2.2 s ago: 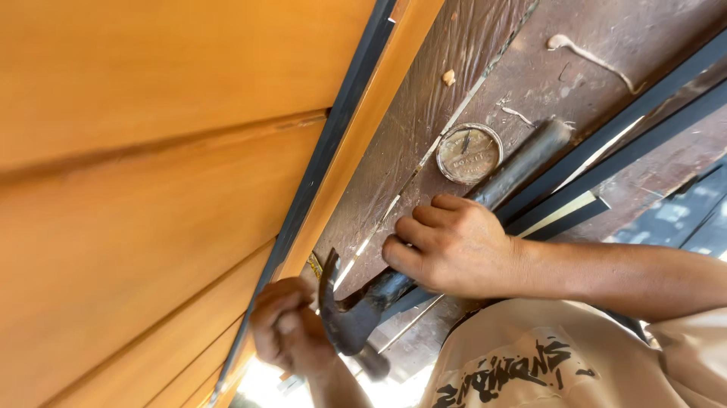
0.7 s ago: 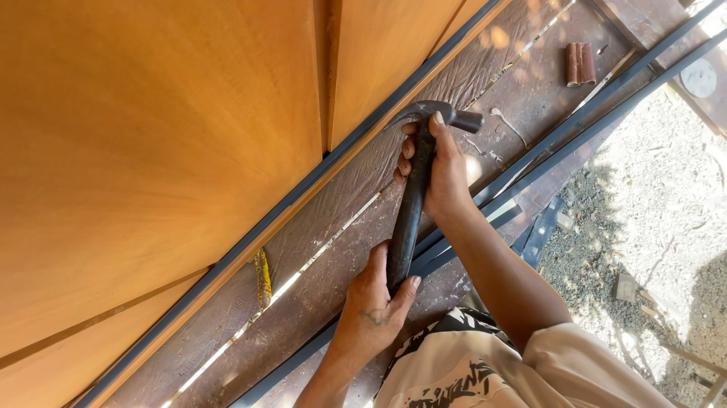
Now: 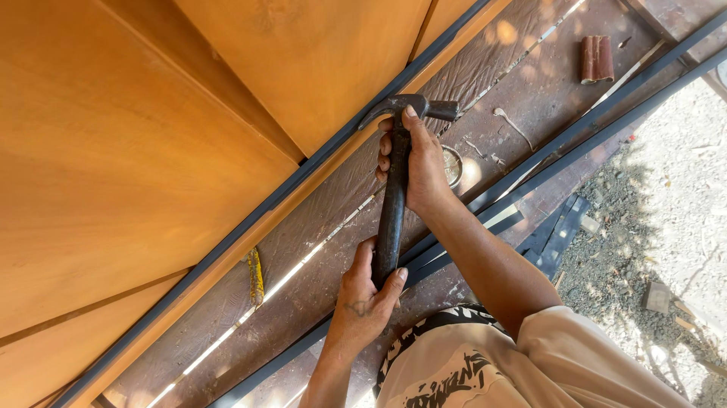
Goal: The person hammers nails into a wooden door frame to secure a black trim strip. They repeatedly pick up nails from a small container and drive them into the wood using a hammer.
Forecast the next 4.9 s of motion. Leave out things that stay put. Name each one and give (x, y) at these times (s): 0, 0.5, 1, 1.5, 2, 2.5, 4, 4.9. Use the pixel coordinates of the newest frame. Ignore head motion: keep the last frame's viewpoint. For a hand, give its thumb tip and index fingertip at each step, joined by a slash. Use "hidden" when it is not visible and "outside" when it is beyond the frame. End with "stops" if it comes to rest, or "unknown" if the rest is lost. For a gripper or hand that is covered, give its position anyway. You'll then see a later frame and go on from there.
dark claw hammer: (396, 184) (395, 181) (397, 178) (403, 192) (393, 176) (391, 180) (355, 199) (381, 178)
left hand: (405, 268)/(392, 245) (401, 267)/(392, 246) (403, 268)/(392, 241) (411, 280)/(402, 253) (396, 262)/(388, 236) (394, 264)/(386, 237) (344, 284)/(342, 245) (383, 259)/(374, 225)
right hand: (413, 108)/(387, 128) (409, 110)/(386, 129) (409, 109)/(386, 131) (409, 126)/(389, 145) (407, 105)/(386, 122) (405, 109)/(384, 126) (382, 135)/(362, 149) (395, 107)/(375, 124)

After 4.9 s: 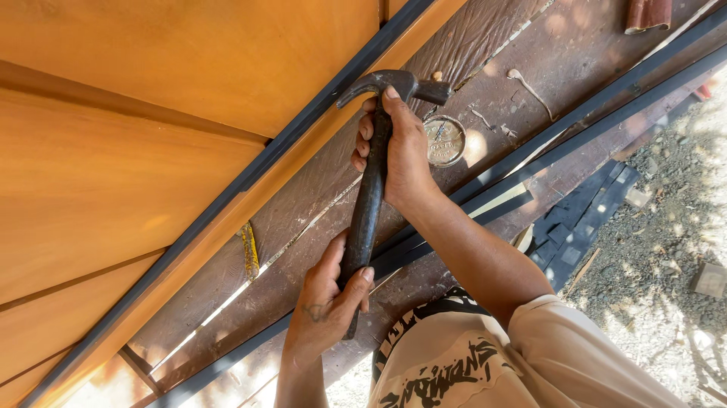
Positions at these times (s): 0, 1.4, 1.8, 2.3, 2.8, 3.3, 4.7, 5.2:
dark claw hammer: (373, 176) (361, 227) (477, 210) (470, 192) (371, 162) (367, 161) (409, 209) (438, 206)
left hand: (368, 269)/(364, 228) (350, 317)/(334, 276) (456, 318)/(459, 295) (472, 290)/(461, 254) (356, 239)/(353, 219) (346, 238)/(341, 224) (413, 302)/(405, 277) (422, 300)/(429, 270)
right hand: (393, 89)/(369, 108) (386, 163)/(360, 167) (532, 148)/(465, 153) (499, 127)/(457, 133) (397, 88)/(381, 104) (396, 88)/(379, 103) (421, 136)/(407, 150) (488, 116)/(439, 124)

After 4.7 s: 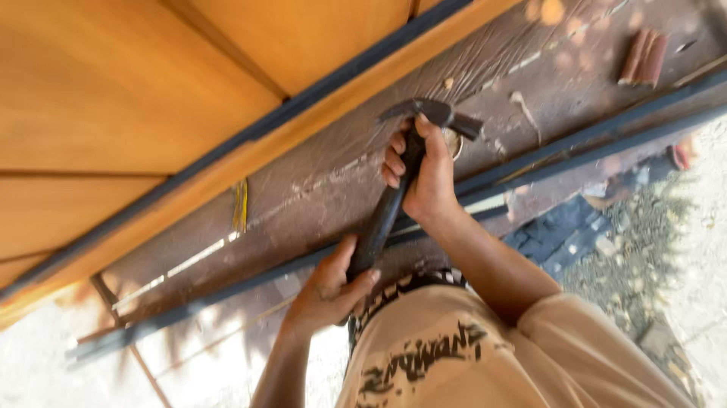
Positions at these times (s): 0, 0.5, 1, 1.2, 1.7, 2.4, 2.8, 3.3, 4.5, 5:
dark claw hammer: (398, 187) (425, 186) (488, 166) (475, 155) (456, 138) (457, 138) (458, 139) (455, 136) (444, 142) (461, 210)
left hand: (381, 276)/(379, 252) (391, 272)/(403, 248) (375, 173)/(388, 176) (309, 123)/(330, 131) (309, 116)/(332, 124) (312, 115)/(334, 123) (313, 115)/(335, 123) (315, 115)/(336, 123) (313, 113)/(335, 123) (327, 186)/(352, 189)
right hand: (424, 120)/(408, 132) (488, 110)/(443, 109) (460, 113)/(460, 114) (436, 106)/(442, 111) (416, 88)/(429, 86) (421, 89)/(428, 91) (421, 90)/(431, 95) (423, 89)/(432, 89) (414, 101)/(426, 95) (486, 154)/(487, 142)

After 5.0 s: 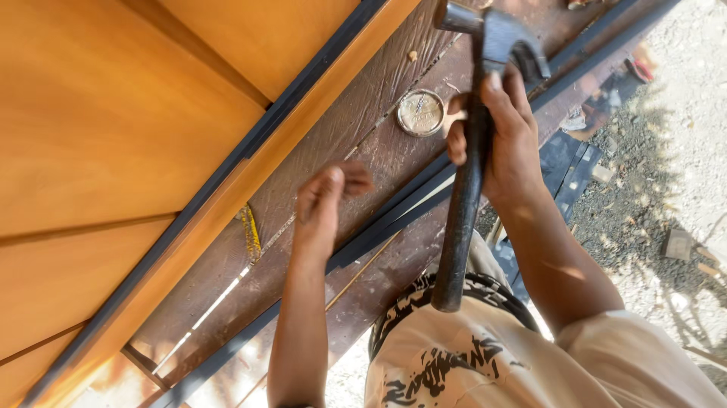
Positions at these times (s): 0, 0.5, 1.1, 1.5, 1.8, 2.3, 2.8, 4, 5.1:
dark claw hammer: (474, 150) (405, 218) (360, 167) (362, 162) (368, 162) (363, 160) (374, 158) stops
left hand: (336, 169)/(359, 168) (371, 251)/(371, 225) (245, 164)/(258, 179) (278, 157)/(277, 162) (283, 150)/(285, 112) (285, 147)/(300, 109) (280, 150)/(293, 112) (293, 151)/(303, 117) (285, 156)/(294, 122)
right hand: (483, 85)/(479, 75) (429, 168)/(418, 162) (379, 128)/(373, 128) (377, 125)/(375, 121) (376, 124)/(375, 124) (371, 129)/(374, 126) (381, 135)/(386, 128) (371, 141)/(386, 127) (370, 136)/(387, 128)

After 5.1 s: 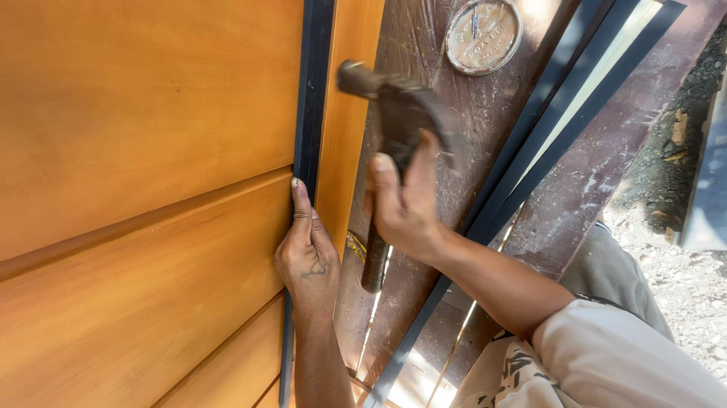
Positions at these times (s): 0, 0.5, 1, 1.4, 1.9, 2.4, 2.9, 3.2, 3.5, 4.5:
dark claw hammer: (390, 176) (397, 178) (447, 153) (488, 62) (429, 93) (362, 144) (352, 132) (350, 131) (350, 131) (422, 226)
left hand: (310, 215)/(295, 181) (306, 214)/(290, 181) (305, 207)/(289, 175) (296, 202)/(277, 165) (293, 204)/(270, 174) (389, 195)/(385, 180) (380, 184)/(375, 172) (379, 187)/(373, 175) (378, 185)/(370, 171) (425, 282)/(436, 265)
right hand: (366, 150)/(387, 117) (385, 151)/(396, 127) (408, 100)/(417, 114) (384, 23)/(417, 43) (350, 61)/(373, 64) (320, 40)/(340, 61) (309, 37)/(332, 54) (307, 40)/(331, 58) (308, 42)/(330, 61) (445, 162)/(394, 170)

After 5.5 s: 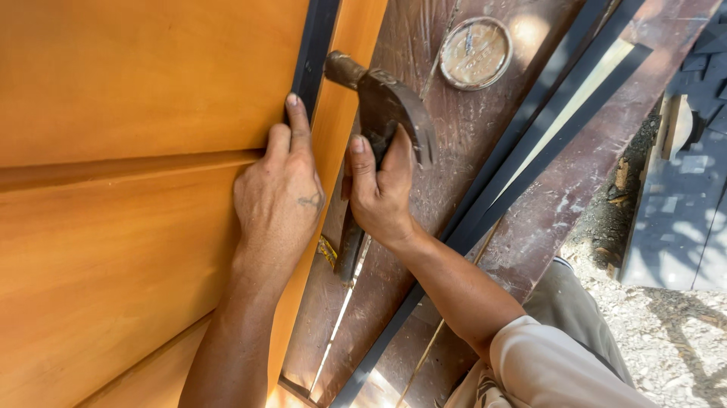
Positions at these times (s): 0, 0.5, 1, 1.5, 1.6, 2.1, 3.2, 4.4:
dark claw hammer: (366, 172) (366, 167) (353, 158) (372, 165) (388, 153) (406, 134) (410, 139) (367, 130)
left hand: (307, 156)/(287, 98) (302, 158)/(283, 95) (302, 158)/(279, 92) (301, 153)/(278, 90) (301, 152)/(277, 90) (305, 154)/(283, 93) (305, 147)/(281, 88) (346, 155)/(282, 99)
right hand: (356, 136)/(364, 116) (355, 136)/(373, 121) (348, 131)/(361, 116) (364, 131)/(372, 120) (382, 116)/(376, 113) (362, 87)/(377, 83) (400, 95)/(406, 92) (346, 73)/(373, 49)

